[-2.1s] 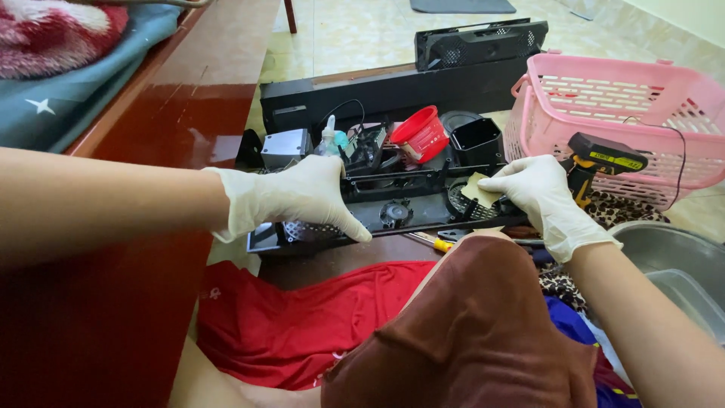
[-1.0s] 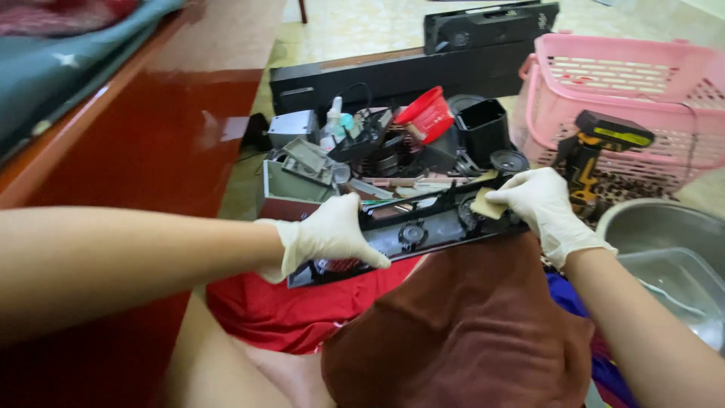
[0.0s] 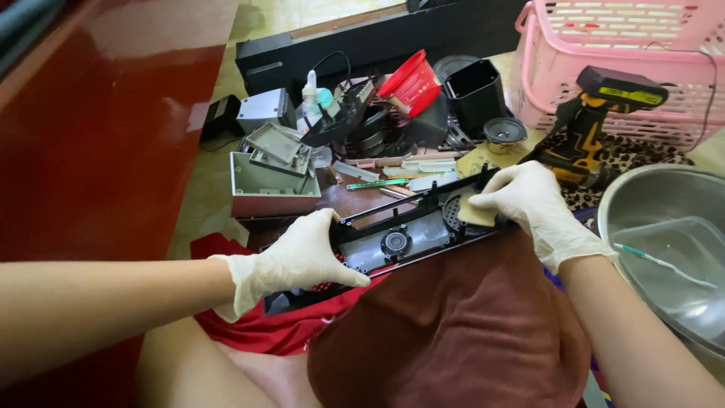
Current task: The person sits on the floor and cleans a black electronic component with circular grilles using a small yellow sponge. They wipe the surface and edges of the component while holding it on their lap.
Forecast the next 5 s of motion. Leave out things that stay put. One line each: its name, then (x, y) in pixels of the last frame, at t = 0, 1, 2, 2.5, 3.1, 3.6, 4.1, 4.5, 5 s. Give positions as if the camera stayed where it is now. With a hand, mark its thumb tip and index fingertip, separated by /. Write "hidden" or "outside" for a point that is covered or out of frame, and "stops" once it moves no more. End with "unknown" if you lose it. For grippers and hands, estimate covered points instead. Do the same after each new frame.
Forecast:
black speaker panel with circular grilles: (394, 238) (403, 234) (371, 260) (330, 270) (348, 281) (351, 271) (351, 280) (381, 253) (389, 246)
small yellow sanding pad: (476, 210) (483, 205) (463, 215) (424, 208) (448, 210) (440, 207) (434, 220) (322, 304) (328, 302)
left hand: (373, 294)/(343, 230) (375, 282)/(350, 222) (336, 325)/(304, 259) (276, 358)/(227, 283) (299, 383)/(252, 282) (209, 337)/(208, 334) (246, 334)/(238, 338) (274, 327)/(210, 333) (255, 303)/(252, 307)
right hand: (474, 202)/(483, 199) (487, 201)/(493, 196) (471, 208)/(481, 209) (435, 198)/(446, 199) (458, 203)/(470, 206) (447, 199)/(463, 199) (437, 213)/(459, 222) (320, 302)/(324, 294) (324, 302)/(324, 289)

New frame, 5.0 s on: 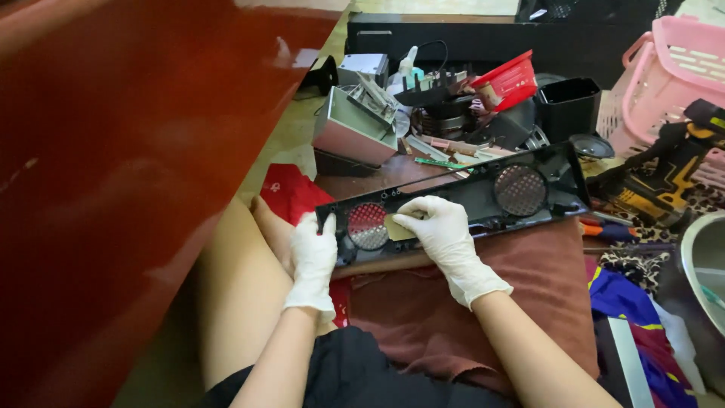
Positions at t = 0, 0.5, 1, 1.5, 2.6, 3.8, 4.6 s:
left hand: (335, 217)/(329, 223) (342, 210)/(340, 209) (367, 234)/(347, 223) stops

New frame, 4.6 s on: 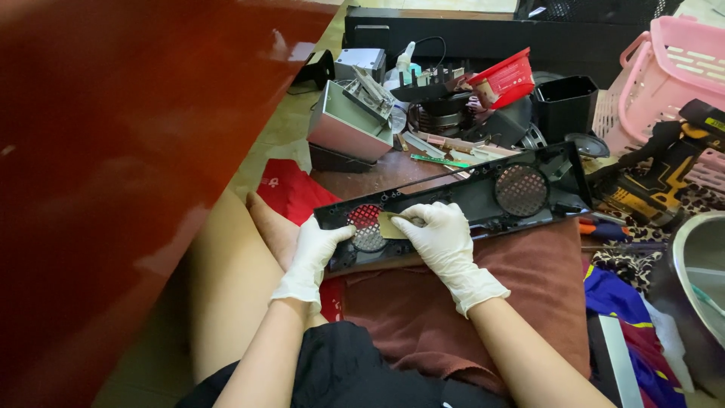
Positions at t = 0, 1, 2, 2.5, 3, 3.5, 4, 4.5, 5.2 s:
black speaker panel with circular grilles: (458, 202) (458, 206) (449, 201) (450, 199) (456, 200) (461, 197) (463, 197) (459, 201) (398, 168)
small yellow sanding pad: (392, 226) (395, 233) (395, 226) (396, 225) (398, 221) (404, 217) (405, 215) (396, 226) (344, 221)
left hand: (360, 231)/(342, 219) (354, 233)/(333, 225) (349, 240)/(332, 227) (346, 232)/(325, 226) (353, 220)/(335, 216) (359, 224)/(341, 222) (360, 220)/(343, 219) (348, 217)/(340, 212) (257, 249)/(255, 250)
right hand: (395, 227)/(403, 223) (394, 232)/(404, 227) (395, 227)/(407, 220) (395, 226)/(407, 221) (400, 221)/(410, 219) (402, 217)/(407, 213) (404, 216)/(410, 211) (399, 223)/(402, 217) (347, 220)/(349, 213)

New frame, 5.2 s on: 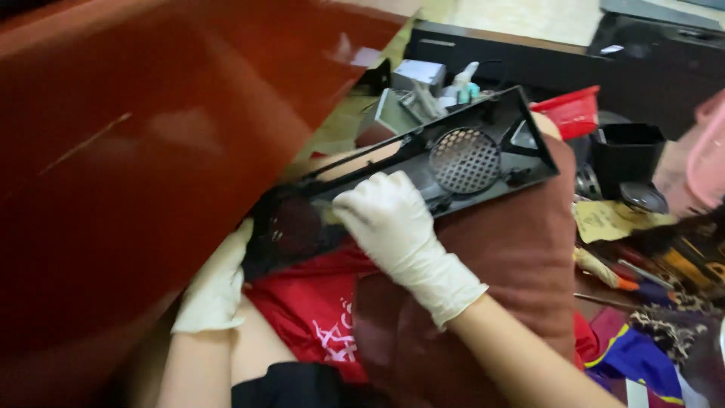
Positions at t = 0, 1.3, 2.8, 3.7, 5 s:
black speaker panel with circular grilles: (412, 172) (305, 199) (321, 202) (316, 199) (338, 225)
small yellow sanding pad: (332, 213) (271, 206) (308, 206) (283, 223) (279, 251)
left hand: (248, 226)/(247, 227) (160, 232)/(133, 240) (215, 395)/(208, 375) (163, 284)/(149, 277) (219, 263)/(207, 232)
right hand: (336, 213)/(338, 205) (275, 205)/(277, 186) (308, 199)/(307, 188) (287, 215)/(282, 206) (285, 248)/(288, 234)

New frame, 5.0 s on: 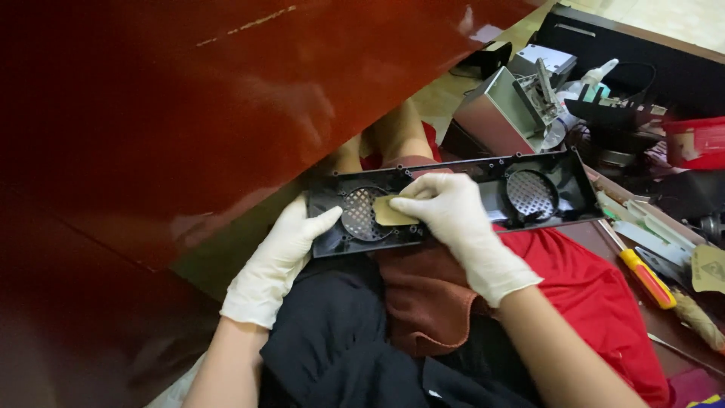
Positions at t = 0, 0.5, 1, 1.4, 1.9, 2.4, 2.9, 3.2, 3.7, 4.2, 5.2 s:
black speaker panel with circular grilles: (453, 199) (451, 203) (470, 200) (466, 200) (469, 201) (472, 199) (467, 199) (464, 201) (467, 200) (465, 202) (462, 206)
small yellow sanding pad: (392, 211) (391, 206) (403, 217) (395, 219) (398, 211) (397, 209) (391, 206) (394, 210) (390, 214) (397, 217) (426, 188)
left hand: (343, 206)/(334, 180) (349, 200)/(336, 169) (379, 212)/(370, 195) (378, 227)/(372, 202) (378, 234)/(371, 203) (374, 228)/(371, 204) (374, 226)/(369, 205) (374, 229)/(368, 204) (383, 234)/(372, 207) (380, 237)/(373, 205) (376, 233)/(371, 215)
right hand: (399, 209)/(402, 198) (395, 206)/(406, 195) (409, 217)/(418, 204) (400, 217)/(408, 206) (406, 213)/(416, 205) (406, 210)/(414, 201) (395, 205)/(409, 199) (398, 208)/(410, 204) (398, 212)/(409, 208) (401, 213)/(412, 210) (428, 174)/(439, 166)

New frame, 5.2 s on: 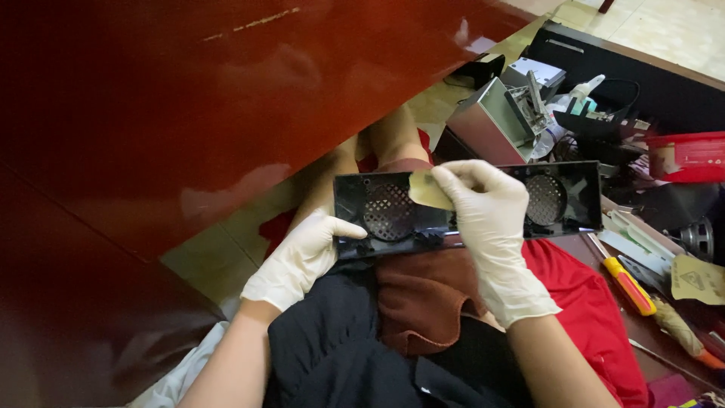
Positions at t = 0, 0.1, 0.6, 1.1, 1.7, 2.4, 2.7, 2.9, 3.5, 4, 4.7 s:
small yellow sanding pad: (429, 189) (436, 188) (427, 157) (411, 154) (395, 167) (381, 173) (391, 169) (379, 172) (386, 164) (384, 166) (386, 170)
right hand: (432, 176)/(443, 168) (442, 167)/(449, 154) (437, 145)/(434, 131) (421, 167)/(426, 147) (403, 174)/(411, 161) (391, 176)/(396, 164) (401, 175)/(407, 162) (386, 173)/(394, 163) (397, 172)/(401, 160) (396, 167)/(399, 157) (387, 173)/(395, 163)

